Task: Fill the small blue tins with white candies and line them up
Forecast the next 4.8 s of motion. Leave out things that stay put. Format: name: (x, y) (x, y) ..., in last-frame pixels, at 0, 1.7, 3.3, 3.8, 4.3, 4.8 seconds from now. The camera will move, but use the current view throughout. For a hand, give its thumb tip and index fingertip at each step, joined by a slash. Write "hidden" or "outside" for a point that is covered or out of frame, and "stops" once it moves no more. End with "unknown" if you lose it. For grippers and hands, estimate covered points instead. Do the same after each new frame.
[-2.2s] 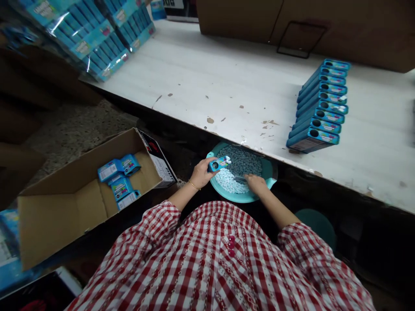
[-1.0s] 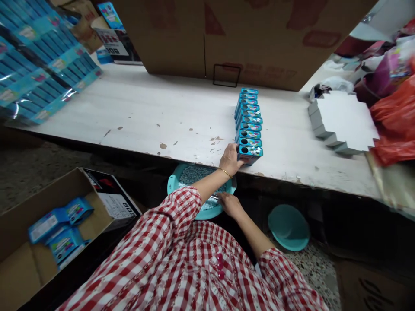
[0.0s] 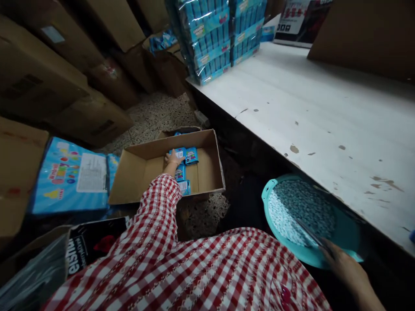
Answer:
narrow metal scoop: (313, 236) hidden (301, 222) (295, 213) (323, 228) (335, 229)
small blue tin: (177, 155) (254, 213) (284, 191) (280, 196) (304, 215) (286, 198)
left hand: (186, 159)/(175, 151) (251, 220)/(250, 209) (280, 196)/(276, 184) (277, 202)/(273, 189) (294, 217)/(298, 207) (281, 202)/(278, 191)

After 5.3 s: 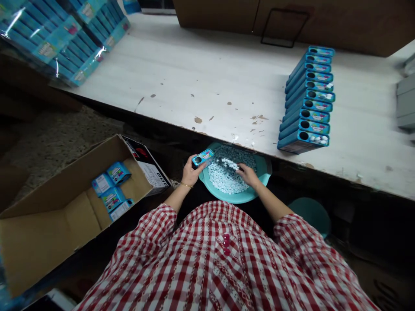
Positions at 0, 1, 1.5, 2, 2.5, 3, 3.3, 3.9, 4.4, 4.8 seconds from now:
narrow metal scoop: (231, 166) (237, 169) (237, 170) (236, 171) (233, 170) (238, 174) (226, 173) (233, 173) (241, 169) (239, 156)
small blue tin: (203, 158) (224, 165) (208, 160) (217, 164) (225, 167) (213, 165) (207, 164) (224, 169) (210, 166) (210, 165)
left hand: (205, 164)/(199, 157) (223, 171)/(222, 162) (210, 167)/(205, 159) (217, 169)/(214, 160) (222, 173)/(222, 163) (212, 173)/(209, 162) (208, 171)/(204, 162) (221, 175)/(223, 165) (207, 174)/(213, 164) (213, 173)/(207, 162)
right hand: (237, 171)/(236, 166) (249, 173)/(248, 171) unknown

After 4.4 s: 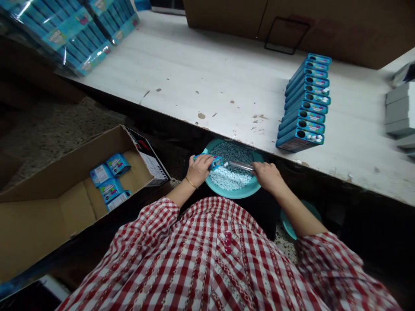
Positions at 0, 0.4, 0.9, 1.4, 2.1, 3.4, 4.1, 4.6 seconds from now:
narrow metal scoop: (241, 166) (239, 153) (296, 158) (308, 145) (328, 69) (412, 24) (312, 126) (328, 104)
small blue tin: (302, 141) (302, 141) (302, 141) (302, 141) (302, 137) hidden (351, 114) (337, 120)
small blue tin: (211, 162) (211, 160) (286, 161) (301, 147) hidden hidden (343, 127) (332, 133)
row of blue tins: (307, 95) (307, 95) (307, 95) (307, 95) (307, 100) (341, 94) (362, 78) (354, 83)
left hand: (208, 169)/(214, 160) (213, 167)/(208, 157) (280, 169)/(277, 143) (291, 157)/(289, 129) unknown
right hand: (252, 172)/(251, 168) (242, 164)/(241, 161) (291, 167)/(294, 149) (308, 156)/(317, 139) (331, 85)/(329, 74) (389, 53)/(387, 44) (328, 135)/(324, 121) (337, 114)/(334, 105)

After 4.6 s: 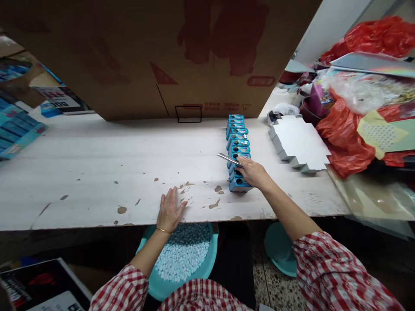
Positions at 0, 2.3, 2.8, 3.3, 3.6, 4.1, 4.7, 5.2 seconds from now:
narrow metal scoop: (229, 159) hidden (201, 235) (186, 233) (177, 232) (173, 249) (183, 242) (177, 239)
small blue tin: hidden hidden outside (145, 261) (148, 250) (175, 237) (147, 240) (148, 240)

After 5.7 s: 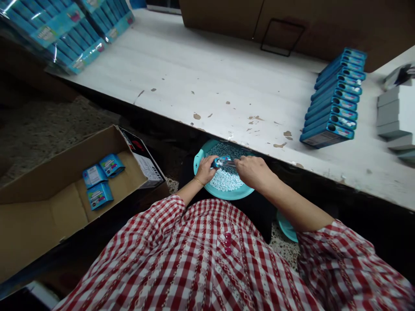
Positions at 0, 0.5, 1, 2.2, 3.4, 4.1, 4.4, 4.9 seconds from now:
narrow metal scoop: (229, 164) (228, 167) (229, 165) (219, 172) (235, 161) (235, 159) (227, 177) (229, 168)
small blue tin: (221, 162) (205, 155) (200, 154) (205, 155) (218, 164) (215, 161) (201, 157) (216, 163)
left hand: (218, 167)/(219, 158) (204, 161)/(199, 152) (201, 159)/(196, 152) (205, 160)/(200, 152) (215, 168)/(215, 159) (214, 168)/(211, 158) (202, 163)/(197, 155) (213, 169)/(213, 160)
right hand: (240, 166)/(238, 168) (236, 171)/(231, 168) (238, 172)/(234, 165) (223, 177)/(220, 173) (247, 169)/(244, 164) (246, 169)/(244, 161) (233, 179)/(230, 177) (240, 174)/(236, 166)

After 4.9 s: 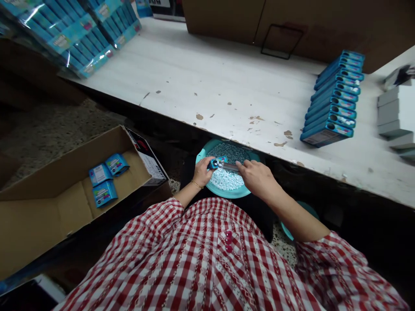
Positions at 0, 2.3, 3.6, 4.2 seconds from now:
small blue tin: (218, 162) hidden (319, 141) (319, 141)
small blue tin: (104, 194) (106, 181) (192, 167) (219, 162)
left hand: (215, 167)/(215, 159) (106, 177)/(104, 174) (189, 165)/(186, 161) (217, 168)/(219, 159)

